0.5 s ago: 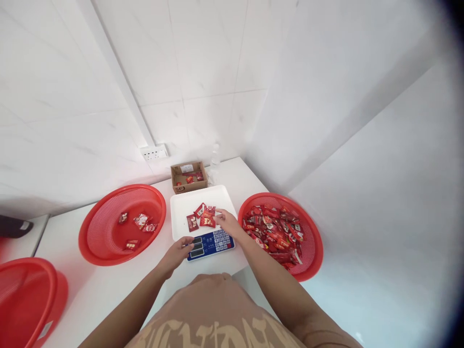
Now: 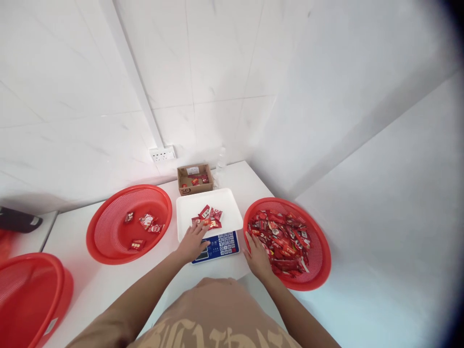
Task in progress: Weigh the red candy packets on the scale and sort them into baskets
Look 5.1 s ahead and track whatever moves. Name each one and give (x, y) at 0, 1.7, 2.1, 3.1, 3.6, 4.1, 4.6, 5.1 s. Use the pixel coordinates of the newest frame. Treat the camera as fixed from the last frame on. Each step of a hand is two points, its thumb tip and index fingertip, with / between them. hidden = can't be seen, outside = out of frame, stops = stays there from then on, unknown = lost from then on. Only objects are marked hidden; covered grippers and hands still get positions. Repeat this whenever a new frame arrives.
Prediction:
red plastic basket: (29, 300) (70, 246) (116, 234) (134, 229) stops
bunch of small red candy packets: (206, 218) (206, 218) (206, 218) (208, 220) (208, 217) (156, 216) (152, 237) (152, 237)
small red and white candy packet: (216, 214) (216, 214) (216, 214) (216, 214) (216, 214) (216, 214) (216, 214) (202, 214)
left hand: (207, 241)/(209, 226) (61, 308)/(83, 284) (69, 288)/(87, 264) (210, 231)/(205, 212) (206, 222)/(211, 216) (161, 217)/(160, 211) (215, 219)/(220, 208) (201, 216)/(205, 212)

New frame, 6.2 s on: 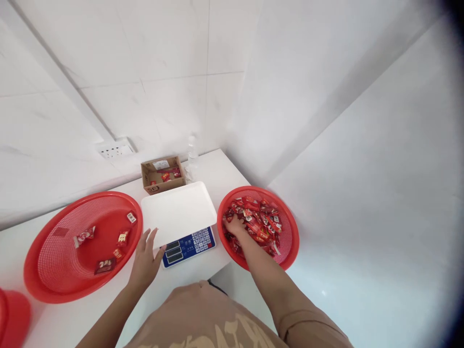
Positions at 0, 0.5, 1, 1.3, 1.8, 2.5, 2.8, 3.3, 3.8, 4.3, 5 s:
handful of red candy packets: hidden hidden (250, 225) (237, 230) (184, 250) (178, 248) (180, 248) (180, 245) (182, 225) stops
flat red candy packet: hidden hidden (251, 227) (237, 236) (198, 255) (191, 253) (190, 253) (192, 247) (201, 241) (186, 248) (203, 227)
left hand: (164, 245)/(157, 230) (173, 245)/(170, 230) (190, 236)/(190, 224) (206, 234)/(207, 223) (184, 232)/(184, 231) (163, 229)/(165, 228) (172, 227)/(177, 229) (180, 231)/(180, 228) (170, 225)/(170, 225) (186, 247)/(185, 245) (177, 248)/(177, 247)
right hand: (225, 219)/(235, 216) (232, 224)/(230, 219) (256, 211)/(255, 208) (247, 214)/(240, 213) (189, 227)/(185, 233) (182, 241)/(186, 228) (180, 240)/(184, 229) (183, 223)/(185, 224) (194, 222)/(199, 219) (190, 237)/(191, 231) (205, 225)/(202, 225)

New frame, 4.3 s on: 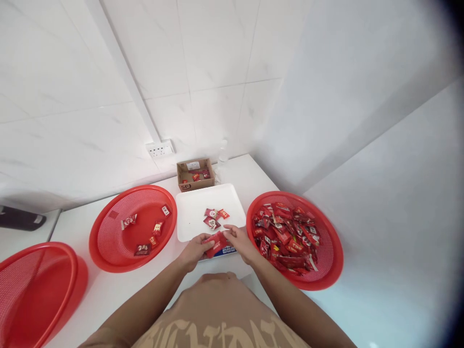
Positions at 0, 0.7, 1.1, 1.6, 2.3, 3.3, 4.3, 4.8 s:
flat red candy packet: (215, 244) (231, 227) (228, 223) stops
left hand: (219, 241)/(216, 240) (209, 241)/(207, 241) (205, 242)/(203, 241) (203, 256)/(202, 255) (200, 253)/(201, 250) (201, 251)/(202, 248) (198, 253)/(200, 249) (161, 239)/(155, 228)
right hand: (222, 233)/(222, 228) (235, 225)/(232, 224) (237, 222)/(233, 213) (257, 237)/(254, 228) (257, 238)/(255, 231) (269, 237)/(265, 235) (241, 213)/(238, 205) (245, 225)/(247, 214)

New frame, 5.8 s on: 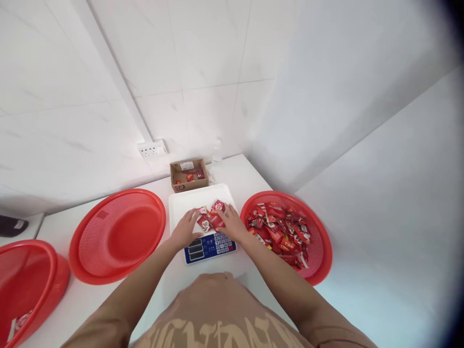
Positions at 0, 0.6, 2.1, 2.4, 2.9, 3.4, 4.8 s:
handful of red candy packets: (211, 217) (211, 212) (136, 241) stops
left hand: (200, 234)/(199, 212) (217, 219)/(211, 204) (155, 221)/(139, 206) (179, 216)/(172, 203) (211, 230)/(209, 217) (221, 233)/(222, 225) (210, 227)/(211, 215)
right hand: (217, 229)/(216, 209) (212, 218)/(210, 206) (276, 263)/(274, 237) (277, 237)/(279, 231) (283, 226)/(283, 224) (282, 221)/(282, 222) (247, 216)/(248, 206)

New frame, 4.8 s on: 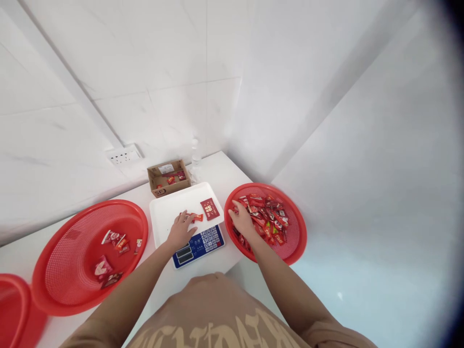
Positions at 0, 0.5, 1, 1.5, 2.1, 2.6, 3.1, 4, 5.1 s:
left hand: (195, 227)/(196, 216) (202, 230)/(203, 225) (202, 233)/(203, 228) (196, 239)/(198, 227) (191, 239)/(193, 230) (191, 240)/(192, 231) (191, 241)/(192, 232) (198, 234)/(200, 221) unknown
right hand: (229, 211)/(230, 201) (250, 242)/(250, 227) unknown

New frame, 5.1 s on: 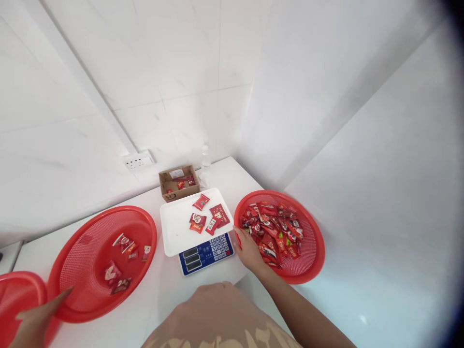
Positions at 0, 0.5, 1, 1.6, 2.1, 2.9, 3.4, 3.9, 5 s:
red plastic basket: (20, 304) (87, 248) (108, 230) (111, 228) stops
large dark red candy packet: (220, 215) (220, 215) (220, 215) (220, 215) (220, 215) (220, 215) (224, 220) (219, 219) (135, 238)
pair of small red candy packets: (197, 222) (197, 222) (197, 222) (198, 221) (187, 220) (130, 232) stops
light red square candy packet: (201, 202) (201, 202) (201, 202) (201, 202) (201, 202) (203, 199) (216, 210) (216, 213) (144, 217)
right hand: (237, 243)/(233, 227) (237, 244)/(234, 228) (237, 243)/(234, 227) (238, 244)/(234, 227) (238, 243)/(234, 227) (238, 243)/(234, 226) (238, 243)/(234, 227) (238, 243)/(233, 227) (259, 252)/(254, 239)

